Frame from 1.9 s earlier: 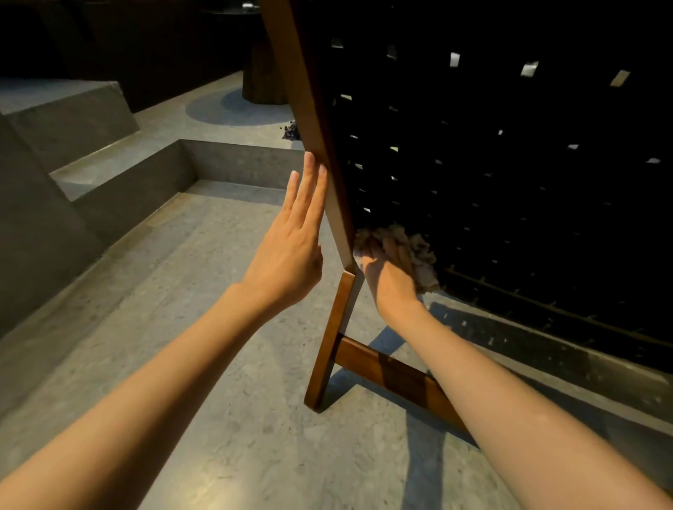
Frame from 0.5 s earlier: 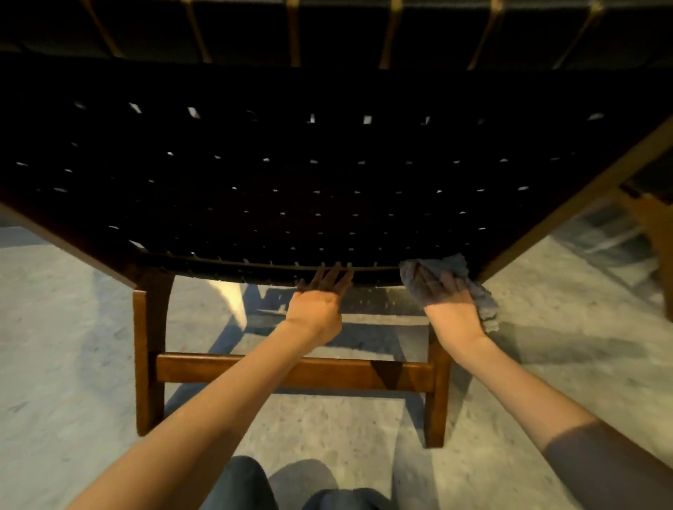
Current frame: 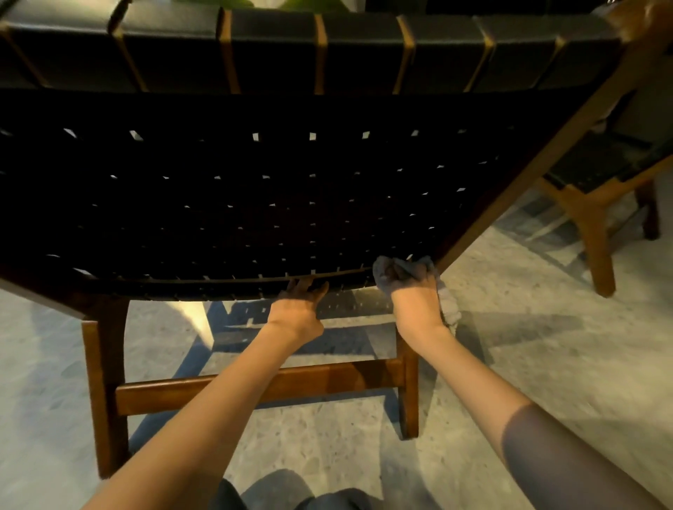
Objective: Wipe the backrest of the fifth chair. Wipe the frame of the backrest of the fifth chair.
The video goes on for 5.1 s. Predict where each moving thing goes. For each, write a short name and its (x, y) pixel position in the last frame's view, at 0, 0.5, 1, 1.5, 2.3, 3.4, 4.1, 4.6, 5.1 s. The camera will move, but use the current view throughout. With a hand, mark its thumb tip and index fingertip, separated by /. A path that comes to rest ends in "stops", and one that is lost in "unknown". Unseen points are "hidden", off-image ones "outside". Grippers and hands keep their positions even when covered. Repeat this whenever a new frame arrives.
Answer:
gray cleaning cloth: (417, 286) (556, 174) (467, 238) (416, 290) (393, 319) (446, 299) (575, 140) (478, 222) (426, 290)
left hand: (315, 312)/(325, 274) (319, 310)/(325, 279) (321, 308)/(329, 273) (314, 313)/(329, 272) (320, 322)/(328, 278) (403, 271)/(405, 273) (576, 131)/(540, 97) (476, 225)/(457, 198) (422, 287)/(423, 276)
right hand: (407, 301)/(398, 314) (544, 190)/(531, 137) (453, 264)/(444, 253) (399, 289)/(404, 260) (391, 307)/(388, 280) (479, 276)/(477, 270) (624, 101)/(638, 67) (498, 220)/(501, 196) (437, 284)/(426, 283)

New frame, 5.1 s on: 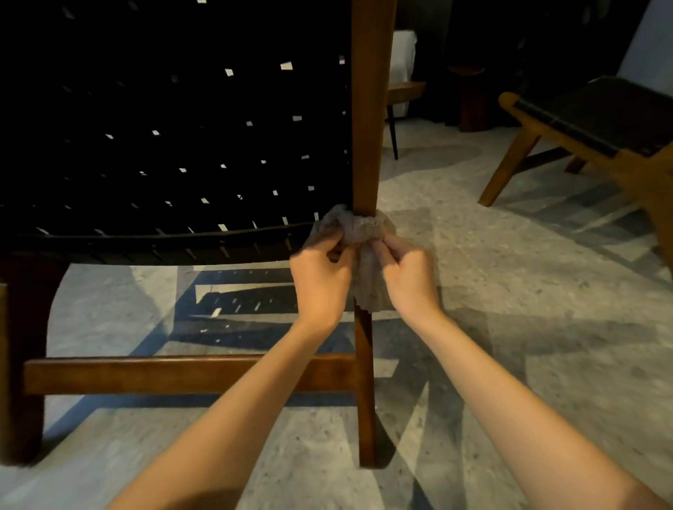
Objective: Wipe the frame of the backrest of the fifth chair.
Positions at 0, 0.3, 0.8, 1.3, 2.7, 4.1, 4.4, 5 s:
gray cleaning cloth: (360, 248) (354, 279) (354, 289) (356, 358) (362, 408) (289, 373) (242, 374) (88, 376)
left hand: (352, 243)/(353, 227) (361, 276)/(359, 268) (355, 280)/(358, 277) (364, 353)/(348, 329) (340, 378)/(343, 363) (280, 379)/(284, 338) (227, 383)/(234, 340) (72, 382)/(79, 358)
right hand: (376, 241)/(363, 241) (372, 263)/(363, 254) (370, 277)/(360, 287) (372, 357)/(371, 379) (347, 375)/(369, 371) (296, 382)/(311, 342) (247, 382)/(265, 344) (90, 381)/(99, 341)

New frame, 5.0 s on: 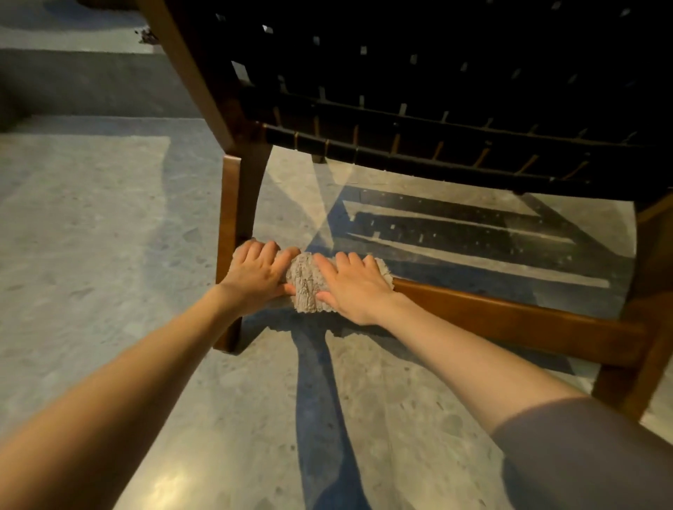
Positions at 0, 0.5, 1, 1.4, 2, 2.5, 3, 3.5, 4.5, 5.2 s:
gray cleaning cloth: (310, 281) (475, 314) (543, 325) (532, 337) (505, 326) (323, 289) (394, 310) (549, 344) (319, 243) (65, 33)
left hand: (310, 285)/(288, 257) (461, 322)/(465, 276) (510, 300)/(492, 311) (502, 296)/(454, 315) (472, 304)/(427, 310) (292, 263)/(256, 274) (383, 293)/(338, 291) (520, 319)/(480, 319) (277, 212)/(251, 202) outside
right hand: (314, 286)/(316, 244) (491, 329)/(495, 286) (587, 320)/(580, 319) (578, 319)/(619, 352) (560, 327)/(595, 343) (370, 309)/(394, 297) (430, 314)/(449, 311) (600, 346)/(622, 348) (392, 219)/(394, 209) outside

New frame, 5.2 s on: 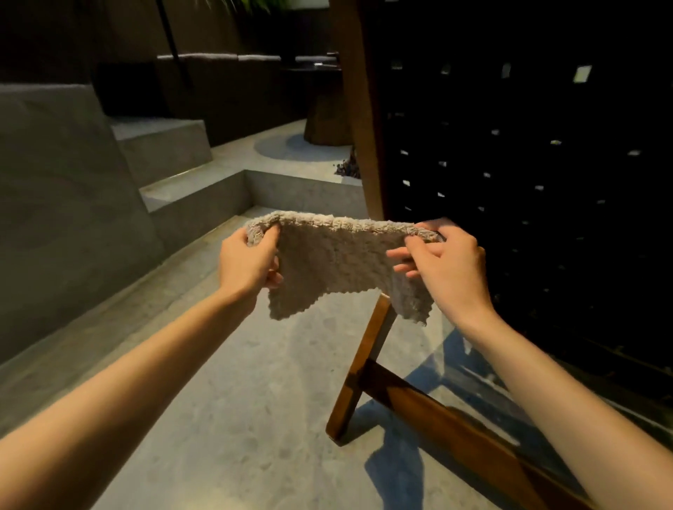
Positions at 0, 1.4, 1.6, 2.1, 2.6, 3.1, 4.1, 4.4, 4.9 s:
gray cleaning cloth: (343, 259) outside (356, 55) (386, 205) (396, 267) (378, 322) (393, 294) (387, 305) (385, 306)
left hand: (274, 224)/(276, 236) outside (346, 41)/(349, 17) (366, 194)/(372, 173) (383, 262)/(388, 248) (358, 288)/(354, 275) (386, 290)/(387, 265) (382, 297)/(386, 278) (380, 296)/(382, 275)
right hand: (410, 232)/(406, 227) (374, 18)/outside (372, 42)/(379, 20) (398, 202)/(399, 190) (406, 262)/(396, 254) (426, 321)/(424, 305) (395, 290)/(388, 295) (386, 302)/(384, 299) (385, 303)/(396, 290)

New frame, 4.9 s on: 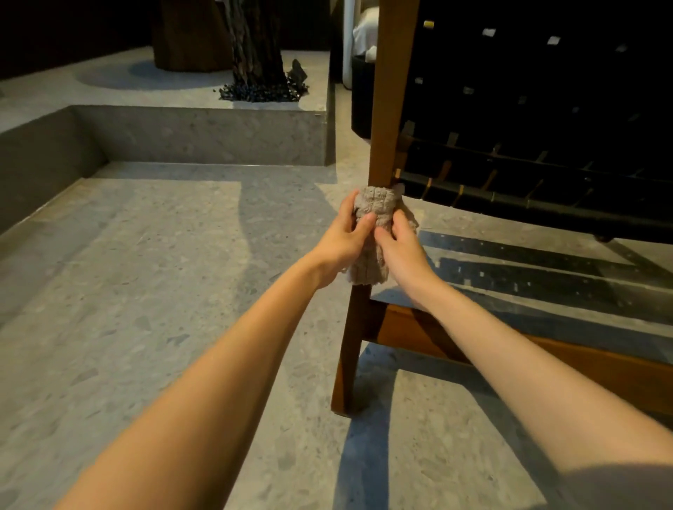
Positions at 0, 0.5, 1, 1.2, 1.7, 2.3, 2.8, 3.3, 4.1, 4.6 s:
gray cleaning cloth: (376, 229) (366, 274) (357, 338) (353, 383) (347, 375) (384, 322) (406, 319) (594, 358) (599, 356) (558, 319)
left hand: (372, 215)/(361, 188) (360, 263)/(359, 245) (348, 335)/(346, 314) (342, 374)/(341, 353) (344, 365)/(341, 337) (384, 349)/(374, 303) (383, 345)/(393, 296) (574, 379)/(589, 328) (574, 375)/(586, 320) (536, 342)/(544, 256)
right hand: (377, 224)/(381, 206) (368, 271)/(370, 256) (354, 350)/(361, 311) (347, 385)/(364, 353) (349, 376)/(346, 365) (410, 339)/(426, 287) (432, 332)/(438, 283) (630, 375)/(628, 324) (630, 368)/(631, 326) (587, 316)/(598, 267)

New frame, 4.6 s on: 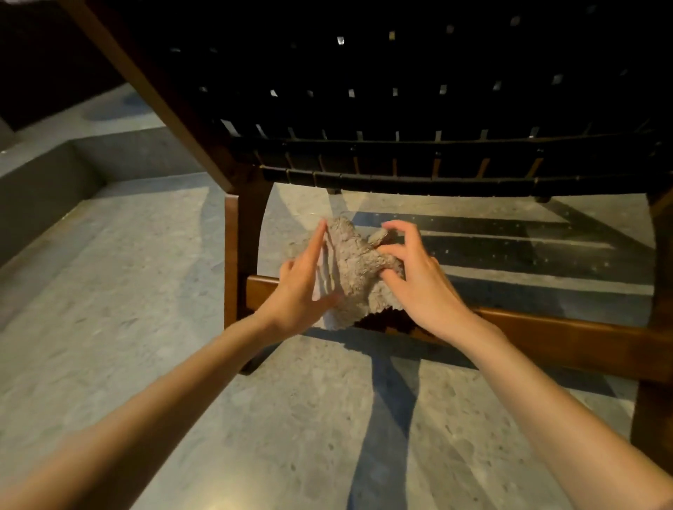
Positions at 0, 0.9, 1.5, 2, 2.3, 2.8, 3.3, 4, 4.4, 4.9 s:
gray cleaning cloth: (350, 271) (632, 224) (616, 198) (436, 201) (386, 195) (291, 186) (271, 213) (419, 241) outside outside
left hand: (343, 294)/(328, 219) (436, 270)/(440, 260) (396, 279)/(404, 273) (317, 280)/(329, 269) (279, 291)/(283, 277) (243, 271)/(233, 225) (243, 272)/(224, 226) (351, 273)/(345, 227) (503, 290)/(508, 249) (503, 315)/(501, 270)
right hand: (380, 267)/(377, 224) (607, 244)/(657, 227) (586, 208)/(634, 183) (419, 213)/(445, 195) (376, 206)/(399, 199) (287, 212)/(288, 212) (270, 230)/(266, 206) (434, 247)/(414, 228) (669, 260)/(656, 219) (655, 280)/(651, 246)

